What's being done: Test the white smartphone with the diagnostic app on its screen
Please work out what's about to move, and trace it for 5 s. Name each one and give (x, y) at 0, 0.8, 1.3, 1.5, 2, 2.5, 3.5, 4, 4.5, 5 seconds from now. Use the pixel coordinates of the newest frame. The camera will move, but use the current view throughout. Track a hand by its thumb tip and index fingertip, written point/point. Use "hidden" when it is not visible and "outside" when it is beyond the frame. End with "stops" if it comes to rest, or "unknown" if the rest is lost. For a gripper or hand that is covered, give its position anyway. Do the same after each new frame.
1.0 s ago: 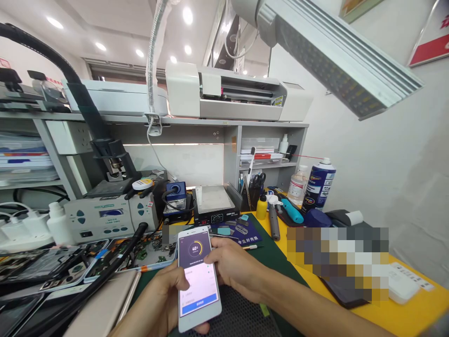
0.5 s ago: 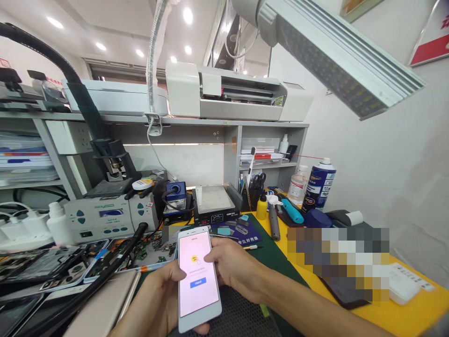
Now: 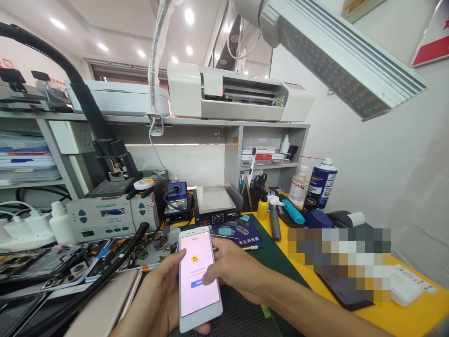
left hand: (193, 250)/(208, 249) (189, 244)/(209, 243) (188, 243)/(207, 242) (187, 243)/(207, 242) (188, 246)/(206, 245) (186, 245)/(206, 246) (185, 241)/(208, 244) (187, 244)/(207, 246) stops
right hand: (201, 287)/(190, 251) (216, 232)/(214, 229) (209, 287)/(195, 272) (209, 285)/(194, 264) (211, 293)/(196, 283) (214, 266)/(201, 262) (213, 286)/(210, 297) (217, 261)/(211, 274) (217, 257)/(211, 265) (210, 295)/(200, 283)

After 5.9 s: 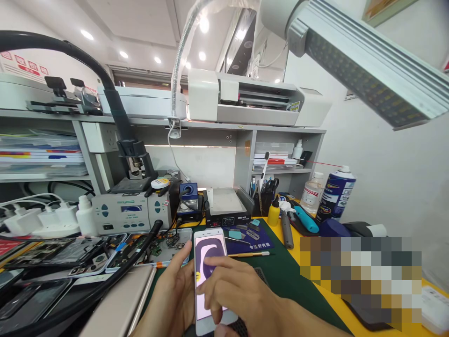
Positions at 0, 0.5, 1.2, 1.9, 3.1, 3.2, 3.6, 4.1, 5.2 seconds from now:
left hand: (198, 245)/(220, 255) (195, 241)/(218, 246) (194, 238)/(215, 245) (196, 240)/(217, 244) (203, 247)/(227, 250) (203, 246)/(227, 250) (201, 248)/(225, 248) (205, 250)/(231, 253) (204, 247)/(230, 250)
right hand: (219, 330)/(226, 327) (212, 328)/(225, 334) (233, 304)/(242, 310) (224, 310)/(230, 314) (238, 241)/(238, 261) (239, 238)/(237, 259) (240, 235)/(237, 255) (232, 246)/(225, 265) (220, 264)/(211, 293)

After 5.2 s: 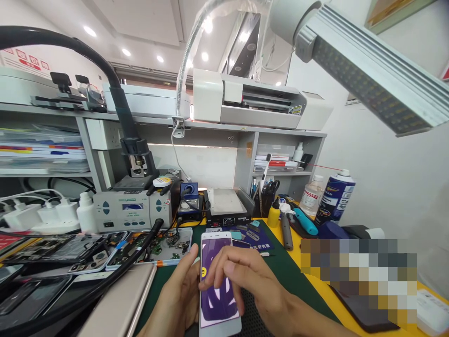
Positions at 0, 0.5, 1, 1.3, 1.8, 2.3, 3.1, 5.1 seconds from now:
white smartphone: (218, 285) (215, 282) (212, 276) (206, 270) (205, 270) (208, 274) (211, 278) (206, 266)
left hand: (206, 246)/(231, 250) (201, 241)/(230, 250) (196, 240)/(220, 245) (191, 240)/(214, 243) (193, 242)/(210, 245) (194, 240)/(216, 248) (200, 241)/(216, 245) (184, 232)/(227, 246)
right hand: (223, 263)/(214, 292) (212, 297)/(214, 327) (217, 270)/(223, 306) (223, 255)/(229, 285) (230, 245)/(234, 275) (232, 237)/(233, 268) (240, 230)/(239, 254) (220, 270)/(201, 248)

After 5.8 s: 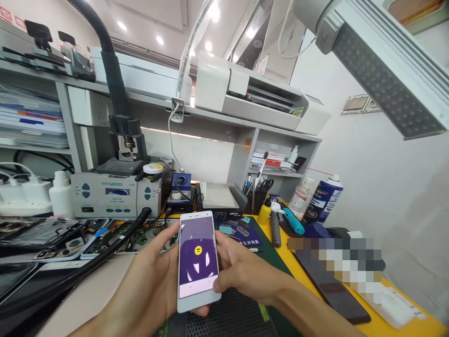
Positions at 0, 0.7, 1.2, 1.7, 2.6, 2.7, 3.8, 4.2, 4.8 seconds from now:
right hand: (214, 300)/(195, 240) (215, 302)/(197, 246) (213, 300)/(196, 246) (212, 299)/(196, 246) (211, 302)/(195, 245) (212, 301)/(196, 246) (215, 267)/(196, 245) (215, 277)/(195, 246) (213, 276)/(195, 248)

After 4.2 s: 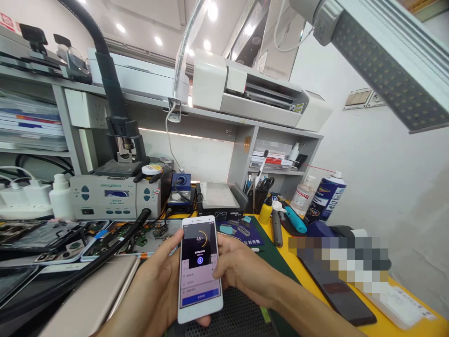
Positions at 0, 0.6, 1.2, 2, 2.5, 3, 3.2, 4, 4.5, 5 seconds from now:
right hand: (214, 279)/(194, 247) (212, 278)/(194, 249) (210, 270)/(194, 249) (217, 279)/(193, 248) (214, 278)/(192, 249) (215, 281)/(193, 251) (214, 284)/(196, 256) (211, 282)/(195, 255) stops

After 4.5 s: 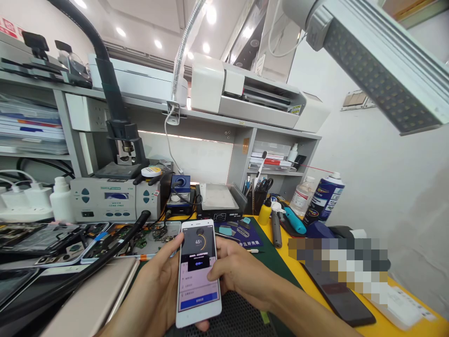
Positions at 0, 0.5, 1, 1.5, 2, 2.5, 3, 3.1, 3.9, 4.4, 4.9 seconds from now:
left hand: (194, 237)/(215, 242) (191, 233)/(217, 244) (192, 234)/(214, 242) (192, 235)/(215, 242) (193, 237)/(217, 243) (193, 238)/(212, 240) (195, 238)/(215, 241) (194, 238)/(215, 240) (191, 234)/(215, 242) (200, 243)/(211, 246) (205, 249)/(209, 251)
right hand: (210, 282)/(195, 258) (209, 282)/(197, 257) (209, 283)/(191, 255) (213, 285)/(192, 254) (211, 284)/(192, 255) (209, 273)/(191, 251) (205, 260)/(191, 250) (203, 255)/(190, 250) (206, 282)/(191, 255) (205, 241)/(191, 247) (207, 240)/(190, 247)

